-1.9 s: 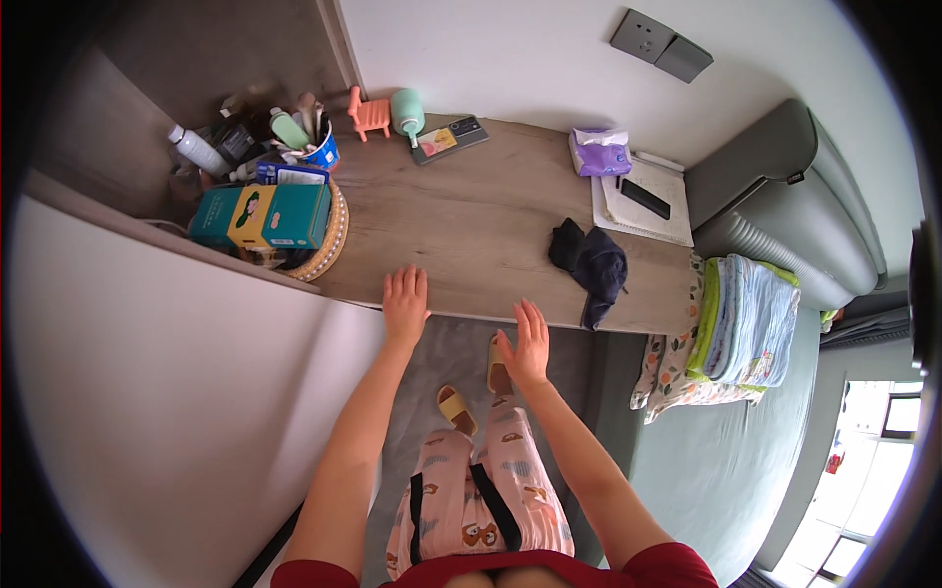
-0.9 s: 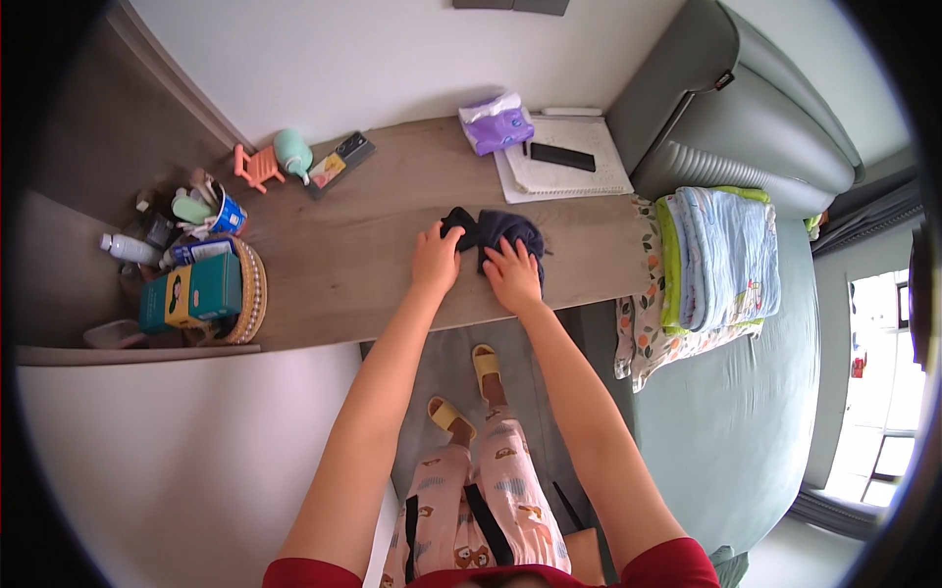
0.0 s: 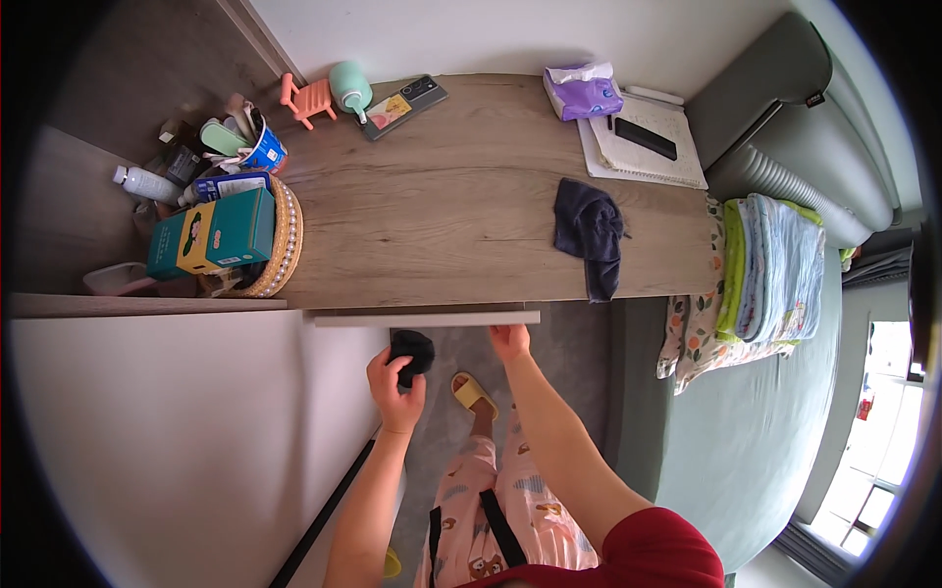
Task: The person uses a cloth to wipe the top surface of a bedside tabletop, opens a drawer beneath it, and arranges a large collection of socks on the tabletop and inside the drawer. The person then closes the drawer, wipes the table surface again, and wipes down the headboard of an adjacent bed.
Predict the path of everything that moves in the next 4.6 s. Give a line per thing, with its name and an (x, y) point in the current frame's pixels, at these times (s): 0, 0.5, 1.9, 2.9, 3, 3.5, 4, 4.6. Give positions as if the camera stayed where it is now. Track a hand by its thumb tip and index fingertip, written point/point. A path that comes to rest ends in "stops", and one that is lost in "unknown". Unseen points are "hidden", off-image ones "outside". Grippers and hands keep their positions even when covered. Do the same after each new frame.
dark navy cloth: (589, 231) (589, 231) (604, 222) (670, 248) (651, 248) (520, 261) (693, 246) (688, 252)
rolled black socks: (412, 353) (503, 333) (479, 328) (479, 328) (479, 328) hidden hidden hidden
wooden drawer: (425, 318) (433, 351) (433, 351) (439, 357) (435, 354) hidden hidden hidden
left hand: (415, 372)/(406, 359) (495, 349)/(503, 338) (525, 253)/(527, 233) (498, 408)/(490, 353) (483, 392)/(482, 347) (474, 308)/(459, 243) (487, 290)/(466, 240) (590, 250)/(589, 211)
right hand: (509, 308)/(509, 302) (538, 351)/(539, 336) (618, 248)/(624, 224) (664, 256)/(678, 241) (643, 265)/(652, 244) (518, 290)/(516, 258) (687, 258)/(706, 250) (701, 262)/(711, 259)

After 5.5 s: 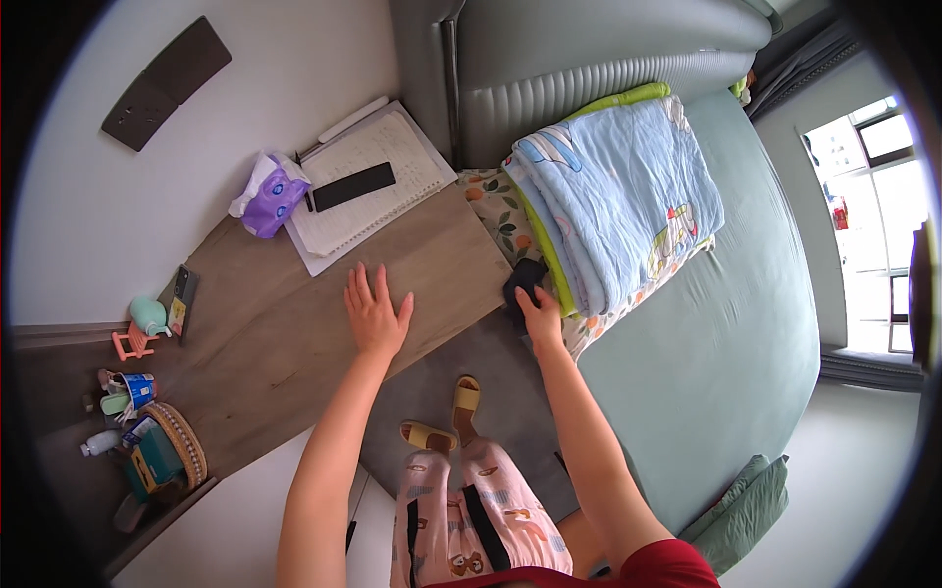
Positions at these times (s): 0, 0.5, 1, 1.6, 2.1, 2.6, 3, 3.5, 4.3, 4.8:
dark navy cloth: (524, 285) (502, 259) (497, 250) (514, 279) (498, 250) (498, 242) (503, 246) (504, 245) (506, 252) (505, 306)
right hand: (517, 289)/(523, 288) (495, 269)/(509, 263) (493, 260)/(504, 253) (506, 283)/(512, 280) (494, 260)/(508, 251) (494, 247)/(511, 242) (497, 247)/(515, 245) (501, 252)/(516, 245) (499, 255)/(518, 249) (506, 296)/(516, 287)

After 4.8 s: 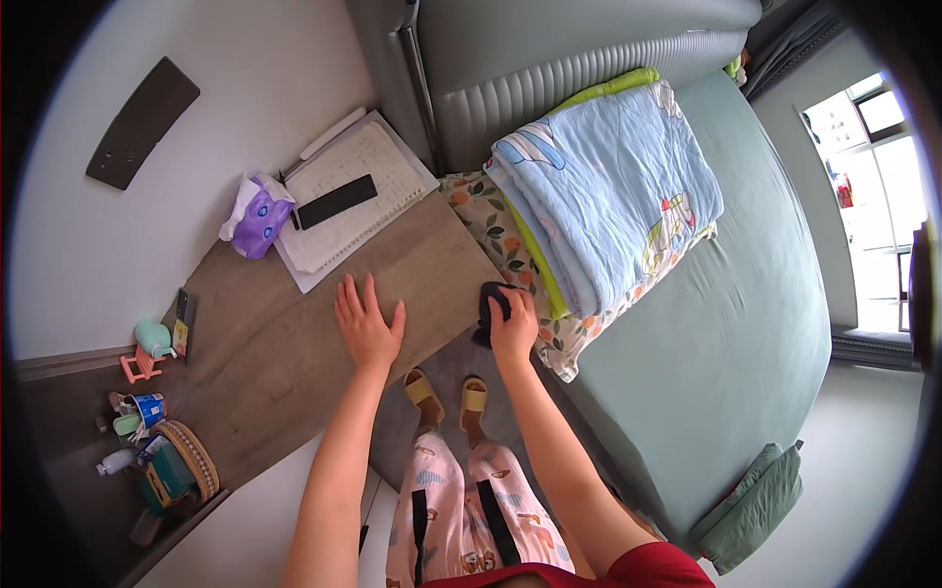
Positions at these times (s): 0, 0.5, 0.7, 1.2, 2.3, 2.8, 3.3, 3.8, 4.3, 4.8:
dark navy cloth: (492, 310) (491, 275) (486, 294) (489, 271) (499, 269) (508, 284) (491, 256) (456, 284) (454, 264) (463, 209)
left hand: (398, 304)/(369, 277) (399, 307)/(370, 278) (396, 309)/(366, 280) (403, 307)/(373, 278) (405, 308)/(375, 279) (401, 308)/(369, 279) (400, 308)/(369, 279) (400, 308)/(370, 279) (404, 311)/(373, 281) (379, 278)/(362, 260)
right hand: (492, 299)/(502, 290) (489, 274)/(493, 264) (486, 297)/(490, 286) (493, 273)/(496, 264) (501, 269)/(507, 262) (509, 282)/(518, 276) (506, 253)/(499, 245) (444, 298)/(473, 270) (437, 288)/(461, 251) (485, 218)/(471, 208)

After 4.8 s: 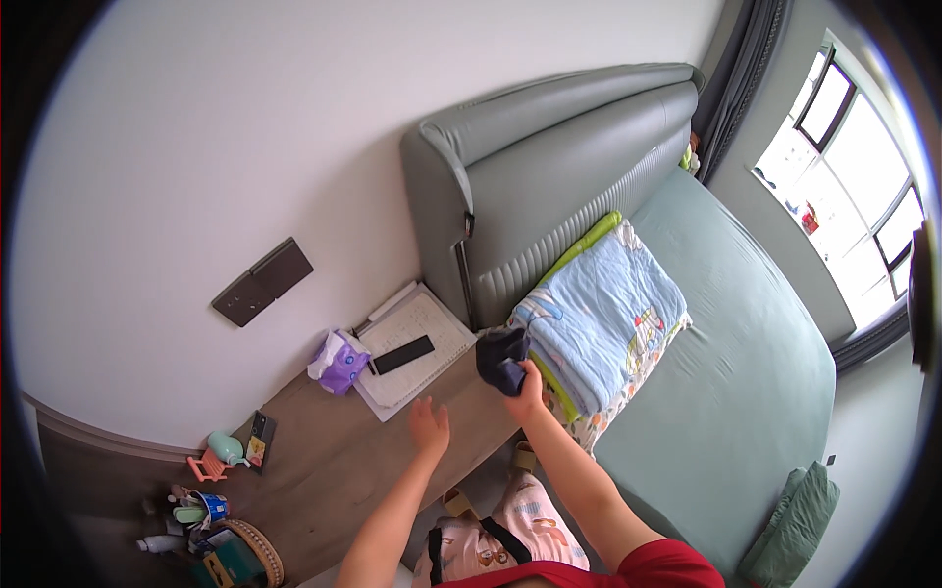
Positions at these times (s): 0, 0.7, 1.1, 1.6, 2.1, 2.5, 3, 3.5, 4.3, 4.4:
dark navy cloth: (502, 357) (525, 162) (570, 140) (625, 121) (646, 112) (642, 93) (637, 79) (578, 88) (421, 166) (424, 167)
left hand: (444, 410)/(429, 398) (544, 172)/(552, 163) (576, 146)/(582, 140) (594, 150)/(591, 139) (591, 156)/(587, 143) (600, 151)/(590, 141) (596, 152)/(587, 144) (590, 139)/(586, 140) (501, 251)/(506, 257) (497, 255)/(502, 260)
right hand: (518, 362)/(507, 356) (521, 179)/(521, 160) (561, 162)/(560, 143) (622, 122)/(620, 114) (644, 102)/(642, 102) (651, 92)/(642, 91) (632, 81)/(631, 77) (574, 101)/(569, 88) (425, 176)/(412, 170) (427, 181)/(413, 175)

